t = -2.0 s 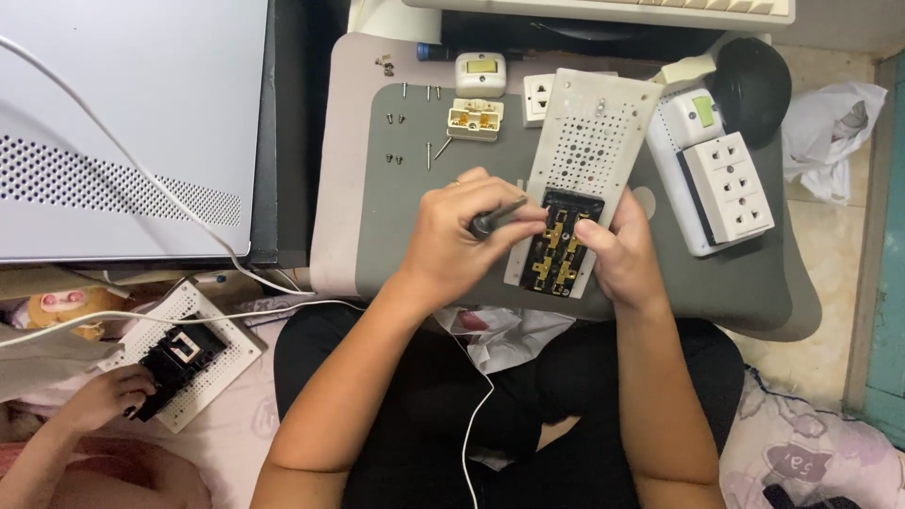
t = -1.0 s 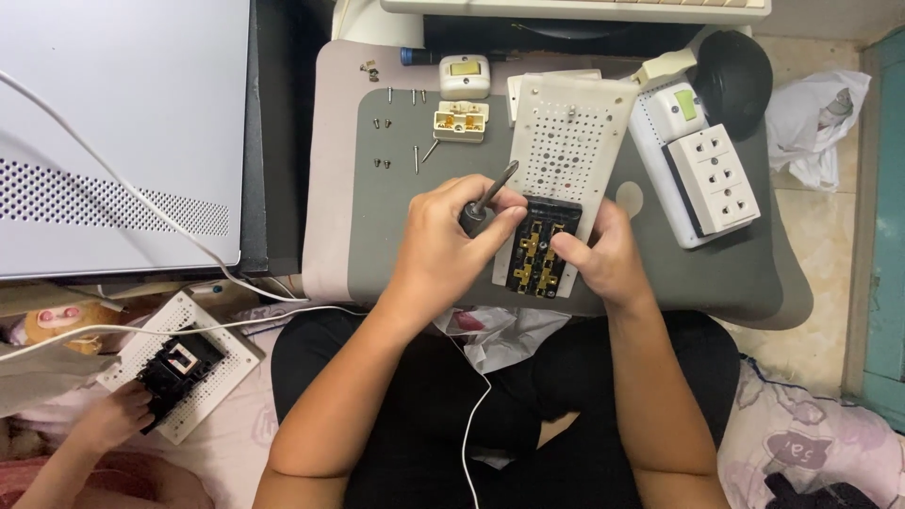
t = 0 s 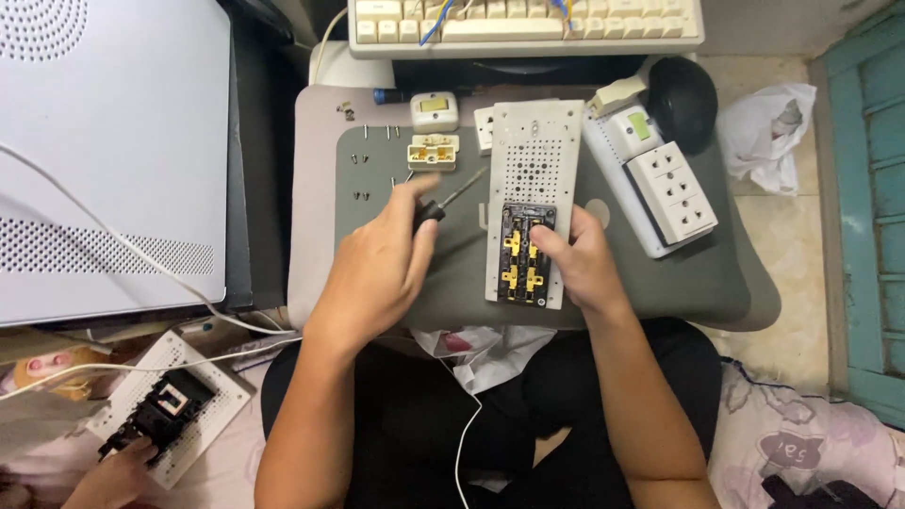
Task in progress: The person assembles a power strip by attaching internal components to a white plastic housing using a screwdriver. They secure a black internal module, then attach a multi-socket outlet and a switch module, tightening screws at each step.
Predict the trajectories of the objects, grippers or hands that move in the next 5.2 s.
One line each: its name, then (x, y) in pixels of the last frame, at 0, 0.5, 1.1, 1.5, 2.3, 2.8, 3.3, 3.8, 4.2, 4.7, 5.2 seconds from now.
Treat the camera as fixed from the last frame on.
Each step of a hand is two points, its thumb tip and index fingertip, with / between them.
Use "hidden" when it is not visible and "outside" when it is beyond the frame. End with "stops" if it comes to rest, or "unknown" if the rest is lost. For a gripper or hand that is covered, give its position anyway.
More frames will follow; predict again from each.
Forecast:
white perforated plastic panel: (533, 191) (537, 190) (533, 191) (519, 196) (506, 206) (524, 198) stops
black socket base with brass contacts: (526, 254) (528, 252) (525, 255) (517, 264) (513, 278) (518, 261) stops
black-handled screwdriver: (431, 212) (442, 228) (454, 236) (456, 244) (477, 243) (431, 228) (452, 232) (469, 247) (471, 244) (456, 253) (456, 247)
left hand: (426, 225)/(434, 183) (450, 228)/(453, 222) (445, 230)/(452, 234) (468, 261)/(452, 226) (474, 255)/(478, 218) (402, 218)/(414, 221) (438, 232)/(446, 220) (474, 251)/(484, 221) (454, 251)/(475, 219) (458, 256)/(480, 228) (452, 255)/(460, 223)
right hand: (525, 223)/(524, 209) (530, 220)/(527, 210) (525, 224)/(522, 211) (519, 239)/(509, 217) (514, 255)/(500, 226) (521, 234)/(512, 216) (515, 230)/(511, 219) (509, 233)/(505, 222) stops

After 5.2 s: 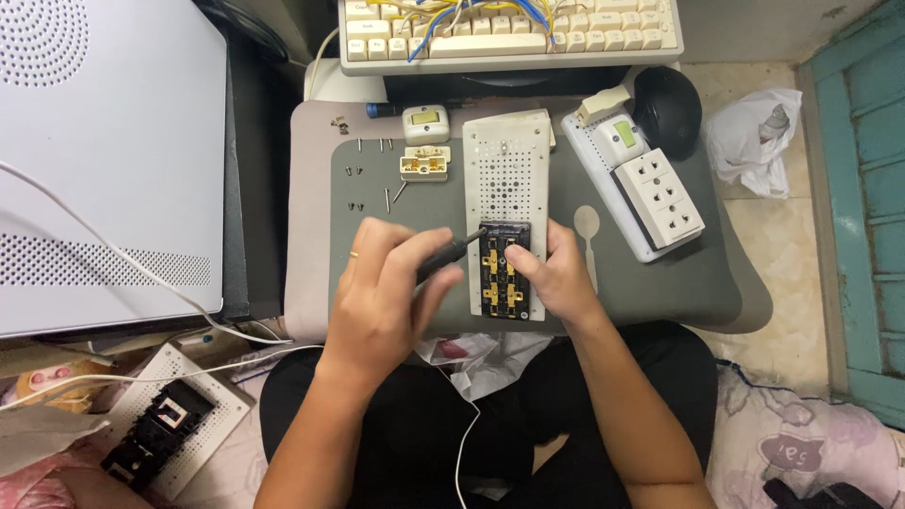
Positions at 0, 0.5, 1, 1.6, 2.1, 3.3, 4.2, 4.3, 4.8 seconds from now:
white perforated plastic panel: (506, 205) (505, 206) (506, 207) (507, 206) (507, 205) (591, 188) (589, 212) (590, 212) (684, 167)
black socket base with brass contacts: (505, 270) (504, 271) (504, 272) (506, 271) (506, 271) (529, 247) (528, 240) (529, 241) (609, 225)
black-handled screwdriver: (444, 254) (442, 258) (451, 252) (442, 252) (442, 257) (468, 249) (471, 248) (474, 248) (452, 233)
left hand: (441, 262)/(447, 231) (444, 265)/(454, 233) (438, 258)/(456, 231) (440, 258)/(443, 221) (440, 265)/(454, 228) (458, 263)/(458, 236) (448, 261)/(466, 257) (452, 263)/(468, 253) (440, 246)/(449, 219)
right hand: (498, 244)/(493, 232) (500, 243)/(494, 231) (499, 244)/(494, 231) (502, 242)/(498, 231) (502, 243)/(496, 230) (537, 247)/(556, 201) (517, 255)/(573, 206) (513, 254)/(564, 206) (640, 199)/(681, 162)

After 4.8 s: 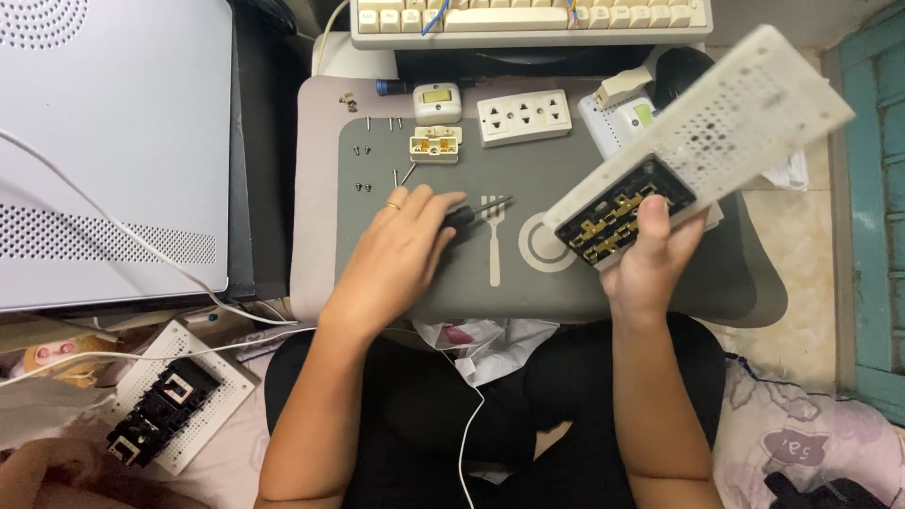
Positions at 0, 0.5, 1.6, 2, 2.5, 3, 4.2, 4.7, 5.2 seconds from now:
white perforated plastic panel: (707, 153) (722, 144) (643, 156) (634, 162) (648, 166) (659, 173) (645, 166) (618, 156) (606, 157)
black socket base with brass contacts: (624, 212) (650, 206) hidden hidden hidden hidden hidden hidden hidden
black-handled screwdriver: (461, 216) (501, 162) (515, 250) (521, 246) (518, 243) (494, 259) (503, 255) (390, 188) (339, 153)
white three-socket cover: (525, 117) (525, 117) (559, 210) (560, 211) (567, 216) (580, 221) (568, 218) (553, 206) (547, 205)
left hand: (448, 230)/(458, 202) (478, 164)/(491, 153) (551, 250)/(537, 210) (552, 252)/(543, 214) (542, 249)/(527, 203) (553, 276)/(521, 197) (546, 269)/(528, 204) (405, 178)/(413, 166) (341, 162)/(345, 149)
right hand: (658, 185)/(703, 147) (691, 186)/(695, 137) (615, 207)/(624, 158) (552, 226)/(621, 160) (570, 224)/(619, 158) (592, 223)/(636, 152) (565, 224)/(625, 154) (553, 203)/(603, 151) (548, 208)/(591, 154)

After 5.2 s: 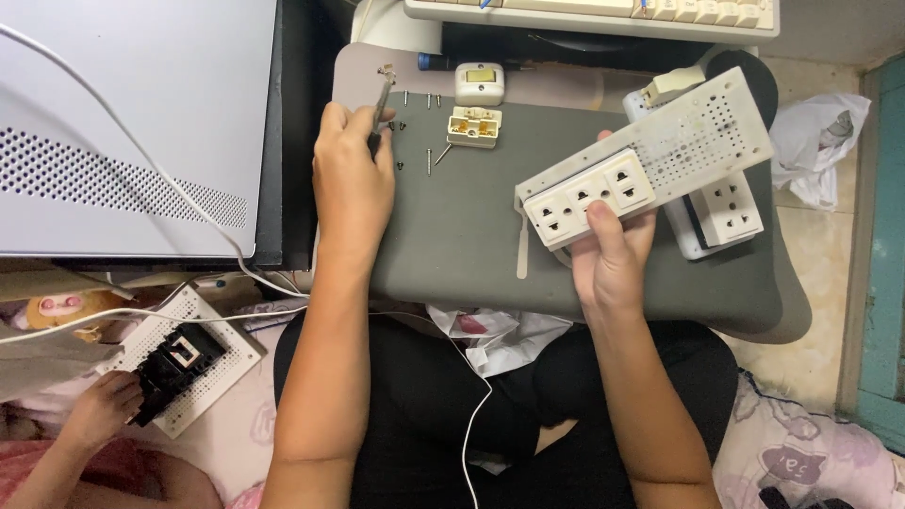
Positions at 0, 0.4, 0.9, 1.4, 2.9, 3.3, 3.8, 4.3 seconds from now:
white perforated plastic panel: (658, 156) (657, 155) (658, 153) (668, 159) (694, 172) (697, 167) stops
black-handled screwdriver: (378, 124) (383, 103) (403, 79) (491, 205) (538, 220) (530, 224) (532, 222) (524, 222)
silver screw: (406, 98) (406, 98) (466, 143) (548, 204) (570, 207) stops
left hand: (379, 135)/(385, 120) (392, 105)/(390, 104) (405, 96)/(393, 102) (546, 206)/(541, 204) (530, 231)/(536, 212) (529, 227)/(527, 189) (529, 230)/(552, 201) (527, 231)/(532, 175)
right hand: (590, 202)/(640, 150) (586, 204)/(632, 145) (587, 202)/(632, 143) (592, 201)/(651, 154) (590, 205)/(674, 163) (590, 205)/(674, 160) stops

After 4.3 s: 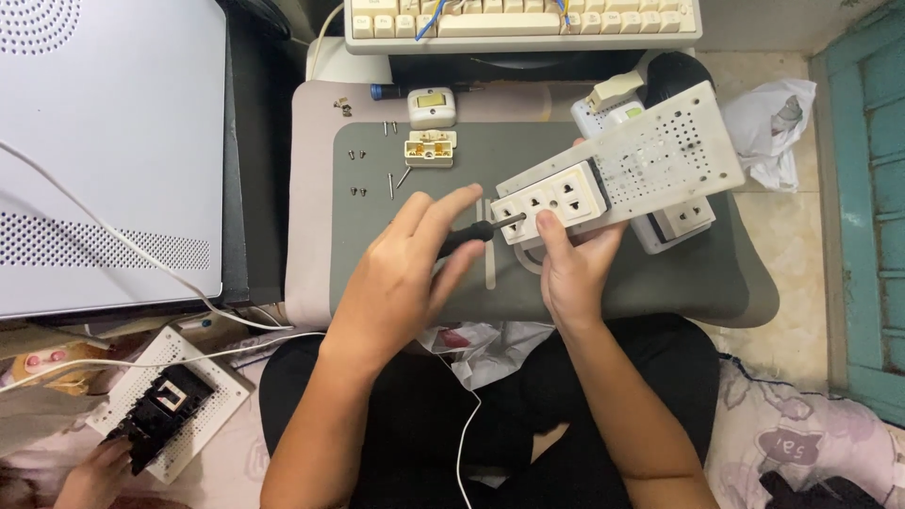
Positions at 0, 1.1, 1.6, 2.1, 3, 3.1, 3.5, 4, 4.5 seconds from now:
white perforated plastic panel: (632, 163) (613, 156) (585, 162) (583, 162) (573, 162) (572, 162) (578, 160) (580, 160) (566, 168)
black-handled screwdriver: (471, 236) (308, 193) (379, 120) (388, 123) (477, 240) (483, 243) (485, 237) (473, 232) (438, 230)
white three-socket cover: (549, 204) (542, 207) (527, 224) (525, 223) (522, 225) (523, 220) (525, 217) (520, 218) (512, 230)
silver screw: (523, 216) (520, 223) (511, 242) (510, 242) hidden hidden hidden hidden (495, 250)
silver screw: (385, 127) (385, 127) hidden hidden (519, 218) (521, 222) (521, 218) (519, 216) (513, 222)
left hand: (475, 245)/(472, 191) (281, 134)/(296, 167) (366, 139)/(382, 110) (390, 133)/(380, 129) (506, 215)/(509, 215) (513, 220)/(514, 219) (515, 222)/(517, 212) (501, 226)/(493, 220) (412, 226)/(396, 228)
right hand: (544, 209)/(610, 160) (556, 208)/(594, 159) (537, 219)/(556, 160) (536, 218)/(554, 159) (544, 214)/(561, 155) (540, 214)/(560, 154) (542, 212)/(570, 159) (538, 214)/(576, 161) (519, 213)/(564, 159)

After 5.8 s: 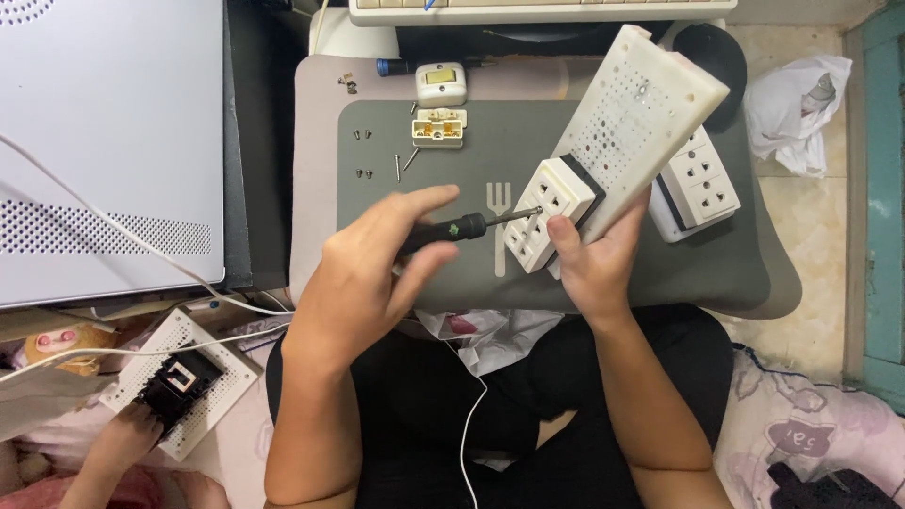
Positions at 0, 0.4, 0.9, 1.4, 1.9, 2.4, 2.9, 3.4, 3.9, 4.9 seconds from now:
white perforated plastic panel: (625, 144) (624, 144) (626, 143) (619, 144) (642, 158) (643, 150) (594, 174) (650, 161) (623, 155) (542, 186)
black-handled screwdriver: (455, 229) (458, 229) (460, 228) (463, 235) (471, 254) (482, 244) (498, 255) (506, 261) (519, 247) (362, 156)
white three-socket cover: (546, 213) (547, 214) (547, 214) (542, 217) (571, 212) (582, 210) (574, 213) (597, 210) (580, 208) (558, 253)
silver screw: (540, 209) (539, 211) (541, 211) (537, 214) hidden hidden hidden hidden hidden (556, 239)
left hand: (450, 248)/(449, 197) (443, 236)/(460, 198) (454, 242)/(456, 193) (456, 244)/(468, 212) (480, 263)/(502, 243) (500, 254)/(511, 217) (500, 248)/(525, 248) (530, 268)/(552, 233) (515, 262)/(540, 227) (368, 150)/(373, 142)
right hand: (556, 215)/(632, 155) (555, 215)/(630, 155) (557, 214)/(633, 154) (550, 219)/(625, 160) (560, 237)/(649, 179) (582, 231)/(645, 170) (571, 217)/(610, 190) (584, 229)/(662, 167) (578, 229)/(646, 171) (550, 212)/(550, 148)

